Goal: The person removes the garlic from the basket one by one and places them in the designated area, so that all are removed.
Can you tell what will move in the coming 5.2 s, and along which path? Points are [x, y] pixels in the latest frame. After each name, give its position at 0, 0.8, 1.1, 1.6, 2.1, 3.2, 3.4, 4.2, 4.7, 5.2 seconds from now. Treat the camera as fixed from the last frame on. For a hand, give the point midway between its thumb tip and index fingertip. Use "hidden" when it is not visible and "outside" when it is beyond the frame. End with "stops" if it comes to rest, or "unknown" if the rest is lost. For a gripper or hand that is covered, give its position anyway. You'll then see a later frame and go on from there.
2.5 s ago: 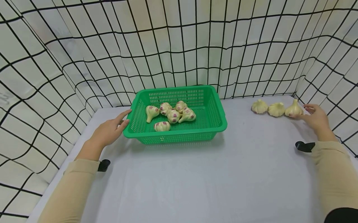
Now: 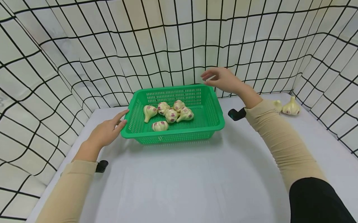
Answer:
white garlic bulb with purple streaks: [186, 115] [186, 115] [186, 115] [186, 115] [187, 115] [189, 107] [190, 104] [204, 99] [221, 95] [237, 99]
right hand: [196, 80] [171, 103] [174, 109] [176, 114] [176, 115] [181, 105] [182, 104] [199, 100] [217, 97] [232, 99]

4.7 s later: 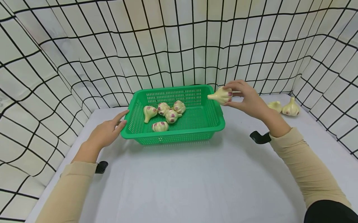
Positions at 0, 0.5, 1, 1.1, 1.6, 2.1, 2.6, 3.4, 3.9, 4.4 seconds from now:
white garlic bulb with purple streaks: [222, 96] [237, 100] [250, 102] [252, 104] [260, 113] [264, 117] [266, 117] [267, 118] stops
right hand: [217, 98] [232, 99] [245, 101] [246, 102] [254, 111] [259, 115] [259, 115] [263, 117] [267, 118] [273, 111]

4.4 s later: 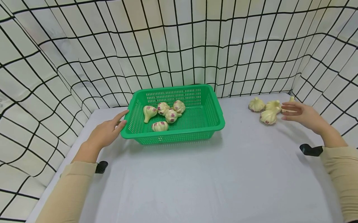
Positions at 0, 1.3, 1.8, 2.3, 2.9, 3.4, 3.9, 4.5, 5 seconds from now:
white garlic bulb with purple streaks: [171, 116] [171, 116] [171, 116] [171, 116] [171, 116] [171, 116] [173, 118] [178, 119] [179, 114]
right hand: [273, 110] [228, 89] [203, 90] [183, 92] [167, 104] [163, 113] [164, 117] [170, 119] [171, 115]

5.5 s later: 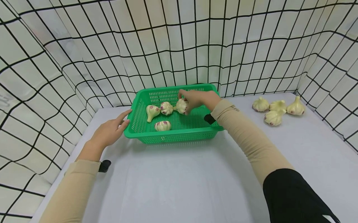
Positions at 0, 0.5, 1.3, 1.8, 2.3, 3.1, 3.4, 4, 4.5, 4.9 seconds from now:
white garlic bulb with purple streaks: [182, 107] [186, 101] [199, 103] [213, 100] [233, 99] [266, 98] [279, 94] [297, 103] [303, 111] [300, 116]
right hand: [175, 107] [178, 102] [191, 104] [206, 102] [226, 99] [257, 98] [270, 94] [285, 101] [291, 108] [287, 113]

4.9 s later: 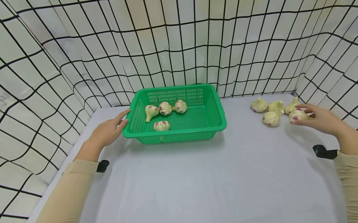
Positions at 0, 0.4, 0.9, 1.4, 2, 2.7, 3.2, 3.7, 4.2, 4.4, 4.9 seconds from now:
white garlic bulb with purple streaks: [298, 117] [296, 119] [293, 118] [291, 119] [289, 119] stops
right hand: [286, 114] [284, 116] [281, 115] [279, 117] [280, 117] [285, 114] [286, 104] [259, 96] [239, 92] [233, 89] [210, 86]

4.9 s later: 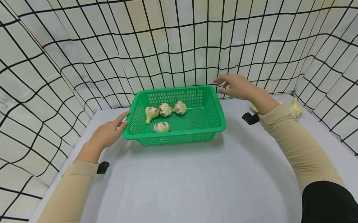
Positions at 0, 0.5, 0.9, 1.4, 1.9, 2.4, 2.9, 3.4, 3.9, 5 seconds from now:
white garlic bulb with purple streaks: [180, 108] [180, 108] [180, 108] [180, 108] [180, 108] [181, 108] [187, 113] [189, 111] [188, 105] [201, 100]
right hand: [209, 87] [194, 87] [187, 83] [174, 91] [171, 102] [172, 109] [176, 113] [178, 111] [179, 107] [192, 102]

